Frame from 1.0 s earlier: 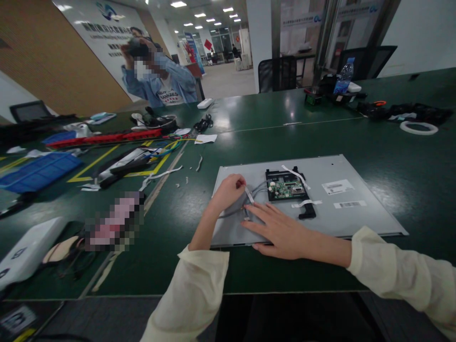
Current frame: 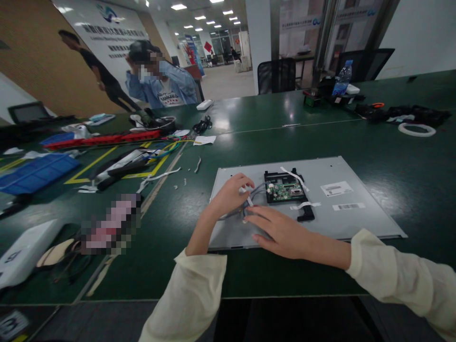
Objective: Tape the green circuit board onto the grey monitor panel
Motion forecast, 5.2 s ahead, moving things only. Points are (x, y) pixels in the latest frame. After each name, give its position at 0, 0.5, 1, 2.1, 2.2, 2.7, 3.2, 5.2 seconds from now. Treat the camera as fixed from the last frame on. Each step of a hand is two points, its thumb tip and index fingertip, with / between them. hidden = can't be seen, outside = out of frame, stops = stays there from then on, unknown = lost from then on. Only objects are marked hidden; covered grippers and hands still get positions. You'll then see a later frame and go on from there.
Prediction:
grey monitor panel: (306, 201) (306, 201) (306, 201) (323, 190) (340, 191) (388, 180) (391, 173) (396, 174)
white tape strip: (249, 199) (250, 202) (249, 204) (357, 146) stops
left hand: (246, 193)/(255, 190) (243, 196)/(254, 198) (245, 198)/(252, 199) (234, 178)/(239, 174) (236, 178)/(240, 175) (240, 182)/(244, 180) (243, 186)/(246, 186) (247, 187)/(252, 186)
right hand: (256, 239)/(246, 221) (258, 237)/(250, 232) (258, 237)/(248, 231) (270, 202)/(266, 185) (280, 187)/(279, 173) (319, 160)/(324, 152) (333, 152)/(342, 144) unknown

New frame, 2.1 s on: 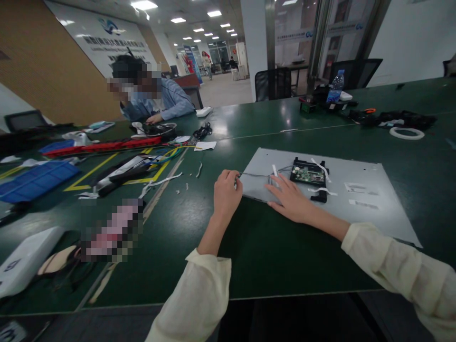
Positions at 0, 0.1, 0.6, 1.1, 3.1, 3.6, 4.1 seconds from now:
grey monitor panel: (322, 190) (338, 191) (383, 180) (386, 173) stops
left hand: (237, 181)/(241, 177) (238, 181)/(242, 178) (243, 184)/(246, 183) (246, 188)/(249, 189) (249, 189)/(253, 189) stops
right hand: (272, 203)/(267, 187) (281, 189)/(279, 176) (317, 163)/(321, 155) (330, 155)/(339, 147) unknown

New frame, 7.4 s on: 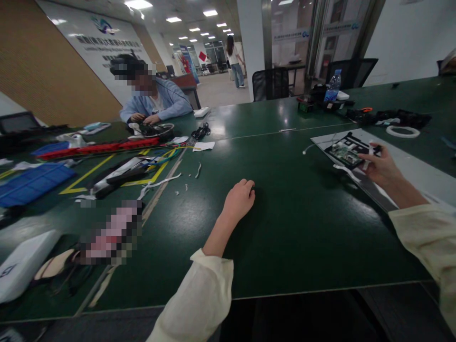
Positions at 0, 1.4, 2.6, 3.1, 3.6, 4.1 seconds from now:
green circuit board in black bracket: (347, 153) (290, 210) (290, 214) (291, 211) (291, 208) (291, 214)
white tape strip: (351, 146) (351, 146) (358, 130) (244, 211) (250, 223) (248, 219)
left hand: (253, 191)/(255, 188) (273, 195)/(275, 181) (277, 205)/(279, 193) unknown
right hand: (361, 158)/(374, 144) (314, 179)/(313, 162) (364, 117)/(359, 113) (247, 207)/(238, 206) (251, 222)/(248, 195) (303, 177)/(299, 163)

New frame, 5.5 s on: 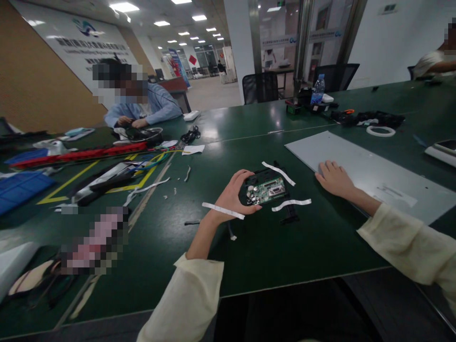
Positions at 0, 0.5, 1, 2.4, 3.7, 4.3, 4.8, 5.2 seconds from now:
grey monitor panel: (363, 175) (335, 186) (290, 210) (289, 203) (286, 207) stops
green circuit board in black bracket: (265, 190) (263, 180) (257, 170) (277, 194) (282, 193) (282, 192) (276, 195) (276, 195)
white tape strip: (223, 210) (218, 205) (198, 193) (242, 205) (262, 198) (265, 196) (282, 254) (295, 269)
left hand: (260, 209)/(255, 176) (257, 202)/(252, 167) (249, 193)/(245, 152) (273, 211)/(268, 177) (274, 185)/(279, 179) (275, 186)/(279, 173) (297, 218)/(296, 202) (306, 230)/(297, 208)
right hand: (317, 174)/(321, 166) (294, 198)/(291, 182) (285, 253)/(266, 231) (325, 196)/(312, 183) (303, 207)/(292, 190) (309, 209)/(298, 200) (314, 221)/(303, 202) (313, 226)/(302, 208)

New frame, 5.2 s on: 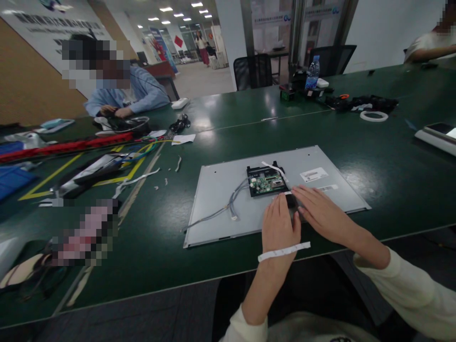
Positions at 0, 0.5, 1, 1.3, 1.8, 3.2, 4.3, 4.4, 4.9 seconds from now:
white tape strip: (284, 251) (286, 251) (281, 248) (277, 242) (275, 247) (219, 191) (228, 201) (229, 201) (234, 207)
left hand: (295, 214)/(287, 194) (294, 214)/(285, 194) (284, 215)/(285, 198) (287, 216)/(287, 206) (282, 212)/(286, 207) (229, 215)/(224, 196) (234, 203)/(225, 184) (234, 204)/(227, 187) (240, 207)/(234, 191)
right hand: (302, 210)/(292, 194) (305, 213)/(295, 195) (309, 213)/(301, 199) (293, 229)/(289, 224) (300, 241)/(298, 237) (233, 207)/(229, 204) (241, 221)/(235, 221) (246, 219)/(239, 219) (299, 181)/(296, 182)

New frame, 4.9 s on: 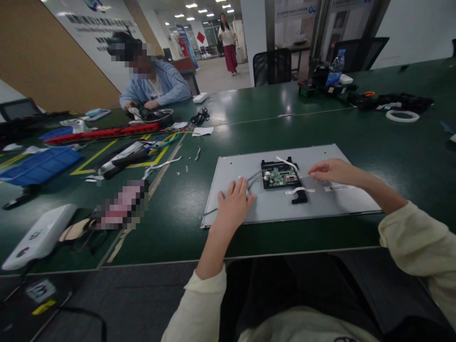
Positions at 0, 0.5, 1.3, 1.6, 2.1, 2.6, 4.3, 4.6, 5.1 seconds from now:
grey monitor panel: (292, 185) (292, 185) (292, 185) (290, 185) (297, 175) (337, 158) (382, 149) stops
green circuit board in black bracket: (281, 176) (281, 176) (281, 176) (281, 176) (281, 176) (281, 176) (376, 136) (376, 136) hidden
left hand: (252, 196)/(247, 181) (261, 170)/(258, 162) (260, 164)/(260, 160) (254, 162)/(254, 158) (249, 160)/(251, 156) (255, 164)/(258, 164) (264, 170)/(260, 182) stops
right hand: (312, 176)/(308, 177) (302, 168)/(297, 164) (305, 178)/(306, 186) (295, 223)/(274, 204) (284, 203)/(274, 186) (300, 163)/(303, 155) (408, 124)/(393, 125) (405, 127)/(396, 126) unknown

